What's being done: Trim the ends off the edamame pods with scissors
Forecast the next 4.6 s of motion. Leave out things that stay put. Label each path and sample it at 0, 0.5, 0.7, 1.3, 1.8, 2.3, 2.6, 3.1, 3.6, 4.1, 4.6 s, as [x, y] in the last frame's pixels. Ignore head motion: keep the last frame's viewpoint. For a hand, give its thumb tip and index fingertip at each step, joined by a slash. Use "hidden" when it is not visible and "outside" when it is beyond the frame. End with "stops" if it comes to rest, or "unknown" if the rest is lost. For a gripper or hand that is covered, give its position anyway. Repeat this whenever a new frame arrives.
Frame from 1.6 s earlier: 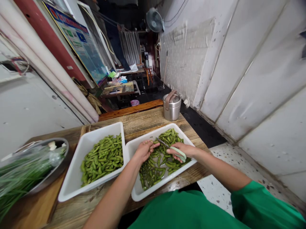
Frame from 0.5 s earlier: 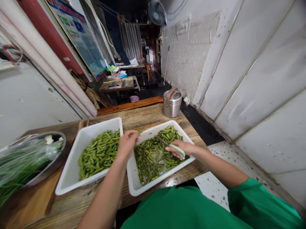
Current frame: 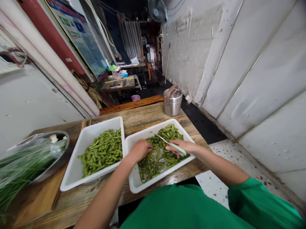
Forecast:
left hand: [153, 150]/[152, 151] [159, 146]/[156, 145] [158, 141]/[157, 141] [158, 141]/[157, 142] [155, 139]/[153, 136] [159, 140]/[157, 143] [159, 140]/[157, 143] [155, 140]/[156, 138] [158, 152]/[157, 152] [158, 139]/[159, 140] [158, 139]/[157, 141]

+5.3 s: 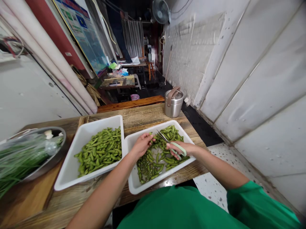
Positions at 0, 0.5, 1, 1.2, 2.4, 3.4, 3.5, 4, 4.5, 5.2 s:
left hand: [155, 136]/[153, 137] [157, 138]/[152, 138] [151, 138]/[147, 137] [148, 142]/[147, 141] [156, 138]/[154, 138] [157, 138]/[155, 138] [158, 139]/[155, 138] [154, 138]/[155, 139] [152, 137]/[156, 136] [152, 138]/[152, 138]
right hand: [167, 145]/[170, 150] [167, 147]/[169, 152] stops

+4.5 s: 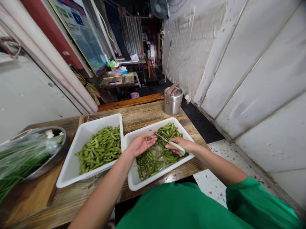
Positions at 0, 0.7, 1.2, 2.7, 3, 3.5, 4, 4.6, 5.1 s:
left hand: [150, 135]/[155, 134] [151, 136]/[151, 136] [154, 140]/[154, 140] [153, 148]/[153, 147] [152, 148]/[152, 148] [156, 141]/[155, 143] [155, 140]/[154, 139] [154, 136]/[153, 139] [155, 140]/[155, 142]

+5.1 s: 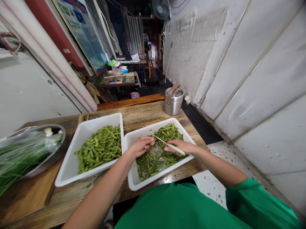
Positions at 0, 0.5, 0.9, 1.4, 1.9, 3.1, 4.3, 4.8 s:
left hand: [155, 140]/[155, 141] [153, 140]/[152, 144] [150, 154]/[150, 155] [158, 140]/[155, 142] [154, 138]/[153, 140] [152, 141]/[152, 138] [161, 139]/[158, 141] [159, 140]/[157, 140]

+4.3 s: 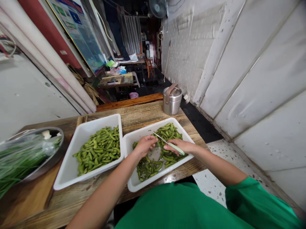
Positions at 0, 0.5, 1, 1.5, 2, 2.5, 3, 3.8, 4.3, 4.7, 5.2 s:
small bunch of green edamame pods: [154, 137] [154, 139] [150, 140] [151, 141] [98, 137] hidden hidden hidden hidden hidden hidden
left hand: [160, 140]/[157, 141] [158, 140]/[156, 141] [154, 136]/[153, 136] [155, 136]/[152, 138] [110, 136]/[108, 133] [149, 159]/[149, 161] [154, 141]/[153, 143] [154, 142]/[154, 145] [149, 138]/[147, 139] [152, 141]/[149, 140] [152, 140]/[146, 141]
right hand: [165, 149]/[170, 150] [165, 149]/[172, 150] [165, 143]/[167, 149] [164, 145]/[168, 150] [166, 149]/[171, 150] [166, 149]/[172, 150] [165, 149]/[171, 152] [165, 154]/[172, 154] [164, 148]/[170, 151] [164, 149]/[170, 153] [164, 151]/[170, 152]

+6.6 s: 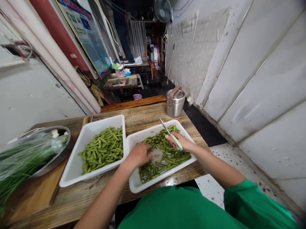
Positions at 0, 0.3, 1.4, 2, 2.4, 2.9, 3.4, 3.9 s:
scissors with pale green handles: [172, 135] [167, 131] [160, 129] [162, 126] [162, 130] [163, 131] [164, 131] [166, 129]
shallow white tray of edamame and trimmings: [161, 155] [157, 145] stops
left hand: [150, 153]/[151, 145] [147, 141]/[152, 135] [152, 128]/[152, 128] [149, 127]/[149, 127] [151, 128]/[152, 128] [151, 129]/[152, 130] [151, 130]/[151, 132] [151, 127]/[151, 130]
right hand: [166, 139]/[171, 142] [162, 135]/[166, 136] [157, 134]/[161, 134] [159, 131]/[161, 132] [160, 135]/[161, 133] [160, 136]/[163, 135] [161, 136]/[166, 136] [161, 133]/[165, 133]

